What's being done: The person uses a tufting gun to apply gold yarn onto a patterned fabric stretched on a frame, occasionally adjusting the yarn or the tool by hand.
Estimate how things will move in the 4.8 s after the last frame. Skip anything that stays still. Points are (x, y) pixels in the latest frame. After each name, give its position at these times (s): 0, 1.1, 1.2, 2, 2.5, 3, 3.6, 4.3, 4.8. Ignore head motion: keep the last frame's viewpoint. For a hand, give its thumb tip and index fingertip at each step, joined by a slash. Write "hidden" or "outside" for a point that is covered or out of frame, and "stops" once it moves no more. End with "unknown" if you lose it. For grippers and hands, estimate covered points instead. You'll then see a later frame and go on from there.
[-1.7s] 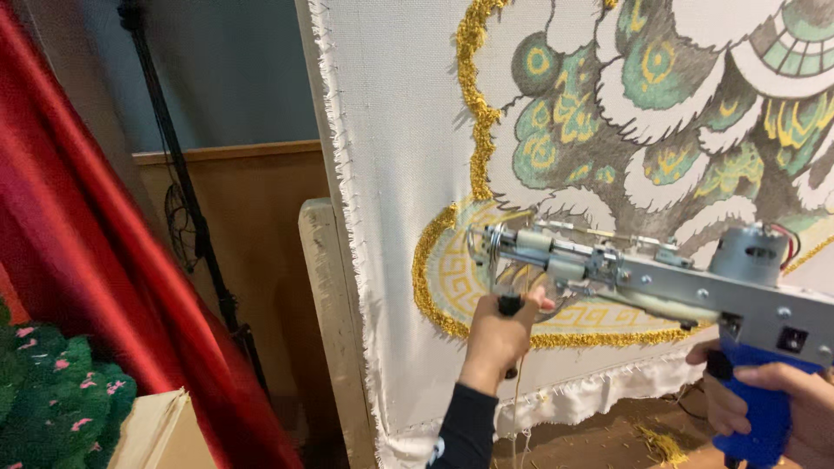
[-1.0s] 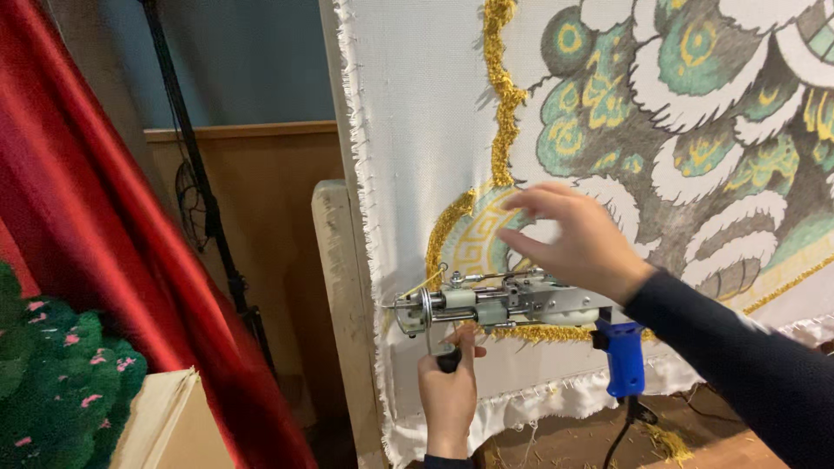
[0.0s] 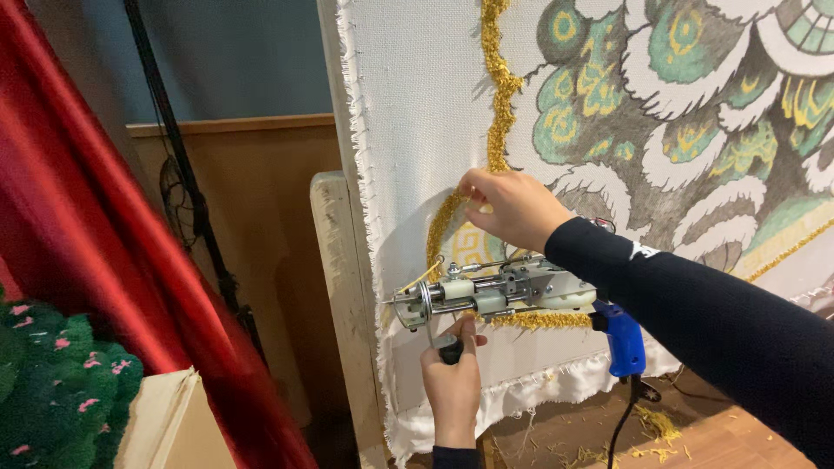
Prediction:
tufting gun with blue handle: (534, 289) (536, 288) (538, 286) (567, 296) (586, 306) (585, 305) (600, 297) (571, 256) (513, 261)
gold yarn strand: (418, 278) (419, 281) (420, 279) (440, 274) (447, 279) (455, 272) (456, 268) (500, 410) (582, 381)
left hand: (468, 323)/(474, 320) (472, 325)/(477, 320) (471, 326)/(476, 321) (488, 323)/(491, 322) (501, 319)/(509, 326) (505, 321)/(508, 324) (500, 324)/(506, 324) (468, 316)/(486, 318) (428, 322)/(439, 325)
right hand: (467, 211)/(471, 195) (486, 232)/(503, 225) (493, 238)/(509, 232) (479, 249)/(483, 255) (470, 275)/(470, 274) (478, 259)/(486, 262) (672, 193)/(654, 208) (520, 465)/(537, 468) (787, 339)/(802, 360)

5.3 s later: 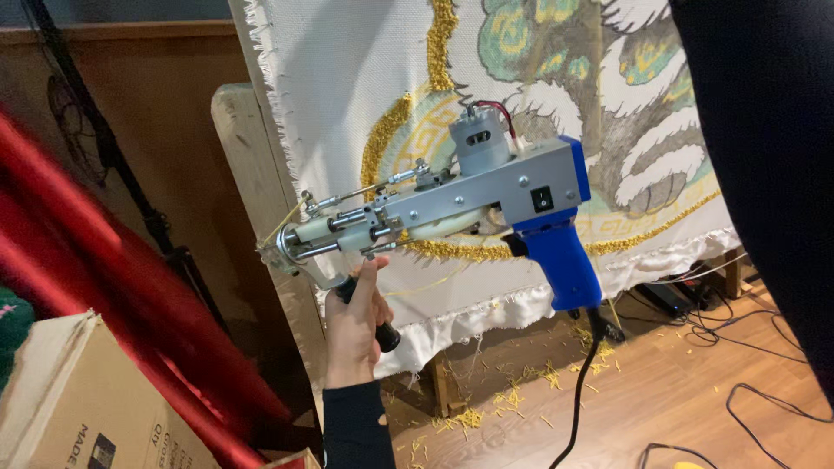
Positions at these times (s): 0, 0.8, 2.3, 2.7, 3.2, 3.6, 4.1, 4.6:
tufting gun with blue handle: (463, 202) (534, 227) (653, 321) (647, 320) (623, 295) (599, 280) (590, 259) (575, 231)
gold yarn strand: (424, 287) (533, 315) (449, 240) (450, 253) (520, 353) (605, 172) (424, 214) (598, 329)
left hand: (371, 262)/(385, 264) (424, 274)/(437, 272) (550, 301)/(545, 315) (551, 308)/(544, 320) (530, 293)/(517, 305) (502, 284)/(497, 294) (485, 273)/(487, 279) (481, 264)/(481, 264)
right hand: (554, 39)/(556, 2) (570, 276)/(549, 265) outside (674, 433)/(675, 432) (682, 285)/(679, 288) (672, 130)/(670, 141) (658, 182)/(651, 197) (655, 249)/(642, 231)

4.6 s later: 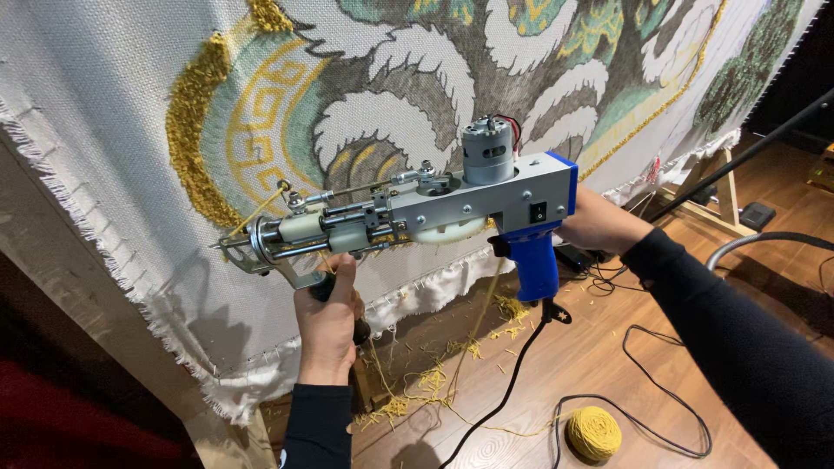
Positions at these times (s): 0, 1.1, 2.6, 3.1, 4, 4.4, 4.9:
tufting gun with blue handle: (450, 211) (489, 217) (550, 89) (530, 86) (509, 88) (473, 86) (434, 106)
gold yarn strand: (482, 313) (389, 365) (375, 324) (366, 318) (364, 311) (365, 294) (360, 290)
left hand: (350, 261)/(354, 261) (390, 261)/(387, 273) (373, 164)/(358, 173) (364, 163)/(351, 168) (355, 161)/(351, 170) (343, 155)/(337, 172) (296, 152)/(283, 182)
right hand: (532, 220)/(519, 202) (534, 253)/(516, 262) (628, 171)/(583, 201) (607, 171)/(566, 201) (585, 170)/(554, 201) (543, 178)/(531, 198) (465, 205)/(476, 218)

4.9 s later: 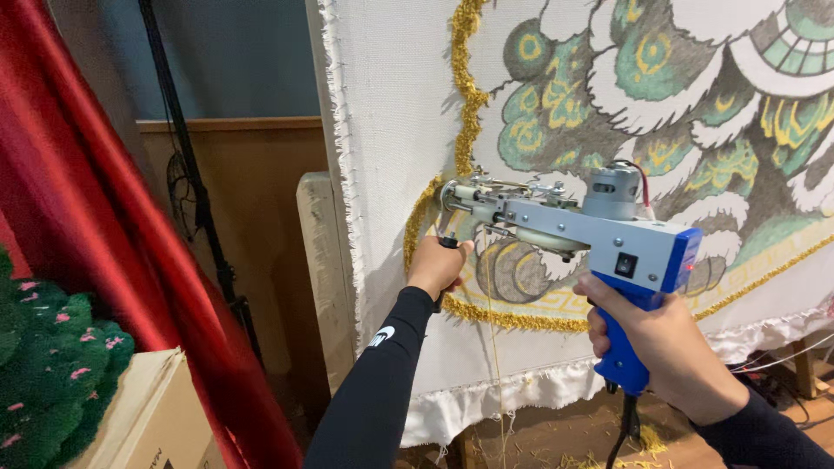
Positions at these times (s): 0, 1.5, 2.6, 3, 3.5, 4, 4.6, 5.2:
tufting gun with blue handle: (567, 228) (594, 215) (630, 233) (619, 226) (606, 221) (568, 224) (577, 211) (600, 213)
gold yarn strand: (495, 339) (496, 329) (504, 338) (497, 345) (494, 337) (471, 332) (493, 319) (509, 327)
left hand: (470, 242)/(457, 258) (495, 236)/(496, 236) (518, 259)/(518, 265) (516, 257)/(512, 263) (509, 251)/(505, 255) (490, 243)/(491, 241) (487, 233)/(490, 228) (504, 233)/(502, 227)
right hand: (583, 287)/(589, 297) (627, 274)/(606, 284) (675, 289)/(645, 304) (667, 283)/(637, 298) (642, 271)/(622, 288) (594, 282)/(601, 293) (601, 259)/(596, 278) (632, 269)/(610, 279)

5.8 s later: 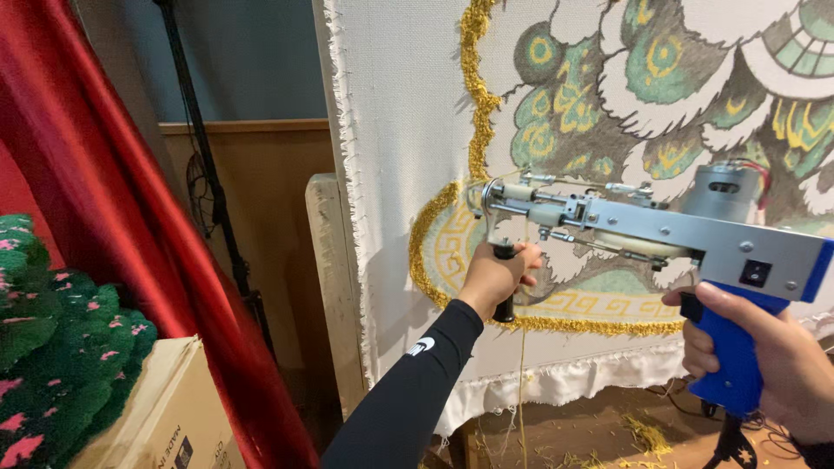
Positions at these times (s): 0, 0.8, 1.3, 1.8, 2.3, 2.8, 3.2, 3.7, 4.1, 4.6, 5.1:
tufting gun with blue handle: (658, 232) (632, 229) (604, 218) (586, 218) (593, 210) (652, 218) (652, 229) (634, 227) (612, 220) (576, 218) (583, 210)
gold yarn strand: (523, 345) (513, 340) (498, 330) (497, 324) (500, 320) (520, 333) (523, 345) (506, 348) (502, 341) (489, 326) (515, 307)
left hand: (535, 250)/(536, 256) (525, 252)/(526, 259) (511, 239)/(510, 245) (497, 236)/(500, 232) (498, 228)/(500, 223) (537, 235)/(538, 242) (534, 254)/(532, 260) (525, 257)/(521, 264) (514, 249)/(509, 256) (493, 235)/(493, 235) (493, 229)/(496, 223)
right hand: (705, 291)/(673, 301) (673, 284)/(650, 302) (638, 272)/(621, 286) (612, 268)/(603, 284) (615, 260)/(606, 276) (692, 277)/(659, 290) (699, 291)/(659, 304) (679, 284)/(648, 302) (649, 271)/(629, 289) (597, 268)/(594, 283) (604, 256)/(600, 276)

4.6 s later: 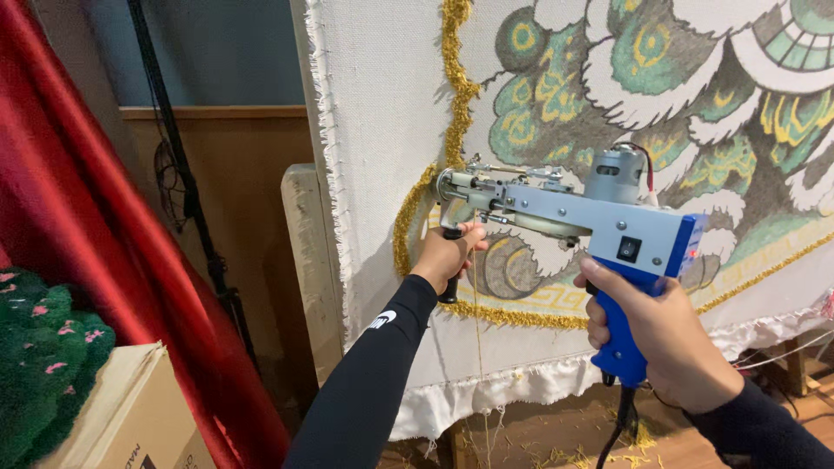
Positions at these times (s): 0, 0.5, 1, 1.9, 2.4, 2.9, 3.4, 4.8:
tufting gun with blue handle: (567, 215) (574, 206) (617, 222) (667, 217) (700, 206) (700, 207) (702, 212) (647, 232)
gold yarn strand: (477, 326) (503, 305) (509, 319) (543, 278) (566, 294) (563, 289) (560, 292) (509, 334)
left hand: (482, 231)/(481, 231) (482, 226)/(484, 219) (513, 234)/(512, 241) (461, 200)/(448, 187) (446, 205)/(439, 202) (450, 192)/(440, 198) (459, 205)/(439, 209) (522, 256)/(525, 252)
right hand: (589, 269)/(586, 284) (596, 256)/(591, 277) (656, 284)/(628, 290) (708, 284)/(658, 288) (739, 275)/(687, 283) (740, 280)/(683, 283) (741, 281)/(685, 286) (692, 288)/(651, 299)

